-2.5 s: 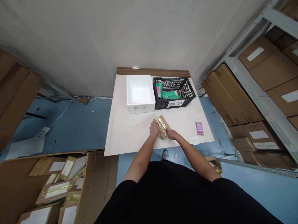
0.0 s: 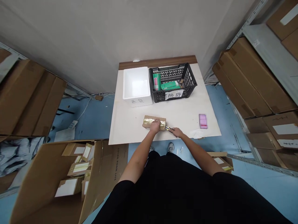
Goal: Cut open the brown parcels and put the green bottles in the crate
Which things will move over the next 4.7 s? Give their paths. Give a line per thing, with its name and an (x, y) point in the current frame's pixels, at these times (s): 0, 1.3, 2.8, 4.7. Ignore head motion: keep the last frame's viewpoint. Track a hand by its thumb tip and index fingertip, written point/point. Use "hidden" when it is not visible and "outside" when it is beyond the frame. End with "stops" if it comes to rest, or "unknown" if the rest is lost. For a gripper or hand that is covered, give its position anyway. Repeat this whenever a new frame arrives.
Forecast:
black and yellow utility knife: (169, 129) (172, 131) (172, 113) (172, 122)
left hand: (160, 131)/(160, 120) (161, 126)/(160, 117) (163, 127)/(163, 120) (163, 124)/(161, 116)
right hand: (168, 128)/(171, 133) (170, 129)/(172, 133) (168, 117)/(172, 115) (168, 123)/(172, 122)

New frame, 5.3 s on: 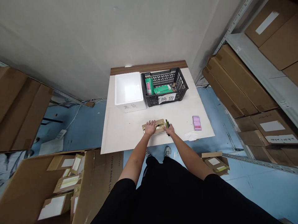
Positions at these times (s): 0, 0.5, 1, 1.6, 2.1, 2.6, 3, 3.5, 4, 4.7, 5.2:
brown taped cardboard parcel: (155, 128) (155, 127) (156, 129) (154, 130) (154, 130) (144, 127) (141, 125) stops
black and yellow utility knife: (167, 125) (166, 126) (166, 124) (166, 122) (165, 126) (154, 129) (149, 124) (142, 121) (138, 121) (140, 123) (143, 129)

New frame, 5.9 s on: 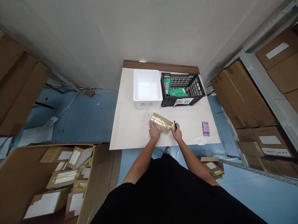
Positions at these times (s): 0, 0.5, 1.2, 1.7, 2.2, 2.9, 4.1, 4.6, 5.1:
black and yellow utility knife: (175, 126) (176, 120) (177, 128) (179, 125) (177, 120) (175, 126) (176, 126) (181, 131) (190, 129)
left hand: (162, 128)/(154, 120) (164, 127)/(160, 120) (163, 128)/(161, 120) (166, 128)/(163, 119) (158, 126)/(156, 122) (160, 132)/(167, 124) (167, 127)/(164, 120) stops
right hand: (172, 129)/(177, 124) (173, 122)/(177, 118) (176, 127)/(175, 124) (178, 125)/(179, 122) (171, 121)/(178, 118) (170, 129)/(176, 123) (174, 125)/(174, 121) (179, 130)/(178, 128) (184, 129)/(184, 128)

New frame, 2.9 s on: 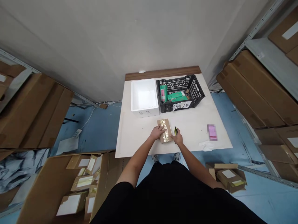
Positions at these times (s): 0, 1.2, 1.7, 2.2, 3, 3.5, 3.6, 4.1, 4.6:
brown taped cardboard parcel: (164, 131) (161, 128) (161, 128) (161, 128) (155, 130) (155, 130) (155, 130) (153, 130) (156, 131)
black and yellow utility knife: (176, 131) (176, 132) (181, 136) (192, 134) (192, 137) stops
left hand: (160, 139)/(166, 130) (168, 134)/(164, 126) (168, 133)/(164, 126) (167, 133)/(163, 127) (152, 134)/(148, 129) (154, 134)/(149, 126) (154, 134)/(150, 126) (146, 130)/(148, 129) (149, 136)/(152, 133)
right hand: (170, 135)/(177, 129) (174, 131)/(174, 127) (179, 136)/(179, 133) (186, 134)/(186, 132) unknown

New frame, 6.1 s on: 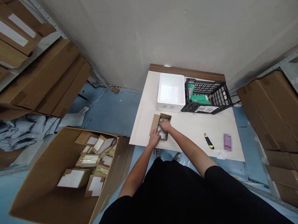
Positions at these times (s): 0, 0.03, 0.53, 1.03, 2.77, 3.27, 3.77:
brown taped cardboard parcel: (162, 127) (162, 126) (164, 127) (163, 127) (156, 126) (161, 131) (163, 130)
small green product box: (162, 129) (162, 129) (162, 127) (163, 126) (180, 126) (181, 128) (185, 129)
left hand: (160, 139)/(161, 140) (160, 139)/(161, 140) (160, 139)/(161, 140) (160, 139)/(161, 140) (152, 137)/(155, 133) (158, 137)/(160, 134) (182, 131)/(188, 124)
right hand: (161, 128)/(158, 124) (161, 129)/(158, 125) (162, 126)/(163, 124) (164, 122)/(164, 120) (182, 128)/(178, 119) (183, 132)/(179, 124) (188, 131)/(182, 125)

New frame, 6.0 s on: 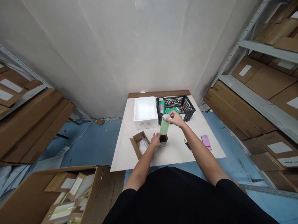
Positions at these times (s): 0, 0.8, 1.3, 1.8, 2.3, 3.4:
light green bottle: (165, 125) (165, 119) (164, 116) (164, 116) (164, 116) (160, 131)
left hand: (164, 147)/(161, 134) (167, 117)/(161, 105) (168, 114)/(158, 102) (167, 111)/(157, 100) (166, 113)/(157, 102) (160, 127)/(158, 119)
right hand: (165, 120)/(169, 116) (167, 129)/(165, 114) (165, 127)/(170, 110) (163, 126)/(170, 109) (162, 126)/(172, 110) (166, 137)/(166, 135)

